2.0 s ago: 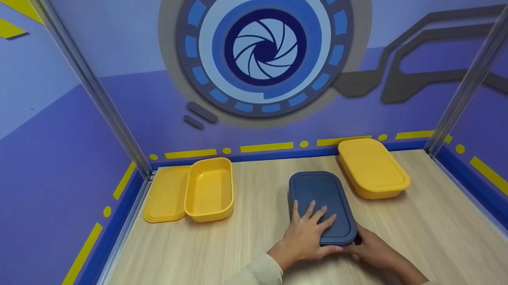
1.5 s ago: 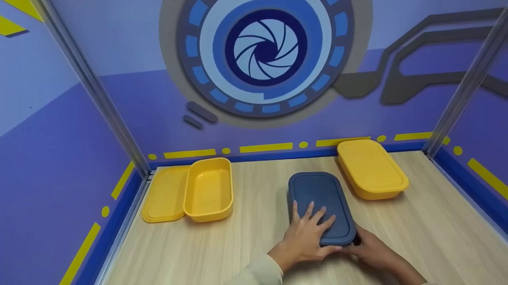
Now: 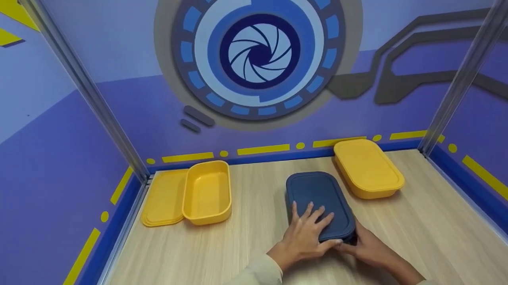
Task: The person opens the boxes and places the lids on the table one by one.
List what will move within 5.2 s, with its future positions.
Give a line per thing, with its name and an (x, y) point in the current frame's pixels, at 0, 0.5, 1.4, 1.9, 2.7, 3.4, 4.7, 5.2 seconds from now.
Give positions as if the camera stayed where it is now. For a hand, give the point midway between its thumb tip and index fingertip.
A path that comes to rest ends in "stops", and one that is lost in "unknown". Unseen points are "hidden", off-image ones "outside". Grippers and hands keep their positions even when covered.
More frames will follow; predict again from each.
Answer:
dark blue lid: (320, 205) (319, 205) (317, 202) (316, 197) (297, 181) (281, 190) (261, 201) (250, 198)
dark blue box: (320, 216) (320, 217) (320, 215) (322, 215) (323, 206) (321, 206) hidden (321, 206)
left hand: (340, 229) (340, 229) (337, 228) (334, 223) (308, 206) (278, 210) (260, 229) (251, 224)

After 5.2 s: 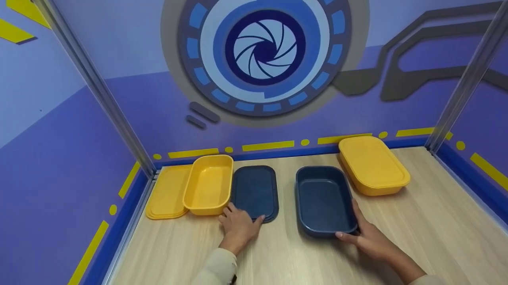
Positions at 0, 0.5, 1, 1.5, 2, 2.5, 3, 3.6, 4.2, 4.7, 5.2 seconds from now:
dark blue box: (325, 202) (325, 202) (325, 202) (311, 195) (296, 186) (292, 180) stops
left hand: (255, 219) (250, 215) (250, 212) (262, 215) (267, 229) (266, 230) (267, 231) (266, 230) (268, 238) stops

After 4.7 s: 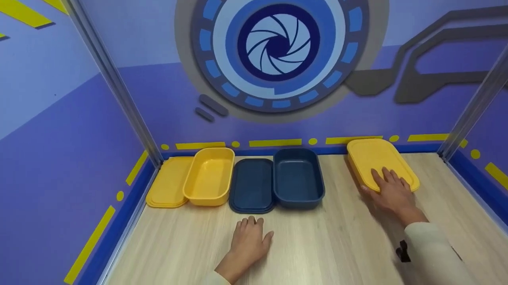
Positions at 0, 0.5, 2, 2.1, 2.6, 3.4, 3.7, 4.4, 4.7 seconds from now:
yellow box with lid: (382, 169) hidden (363, 212) stops
left hand: (270, 230) (270, 230) (316, 244) (320, 244) (341, 245) (345, 233) (347, 230) (342, 229) (343, 228)

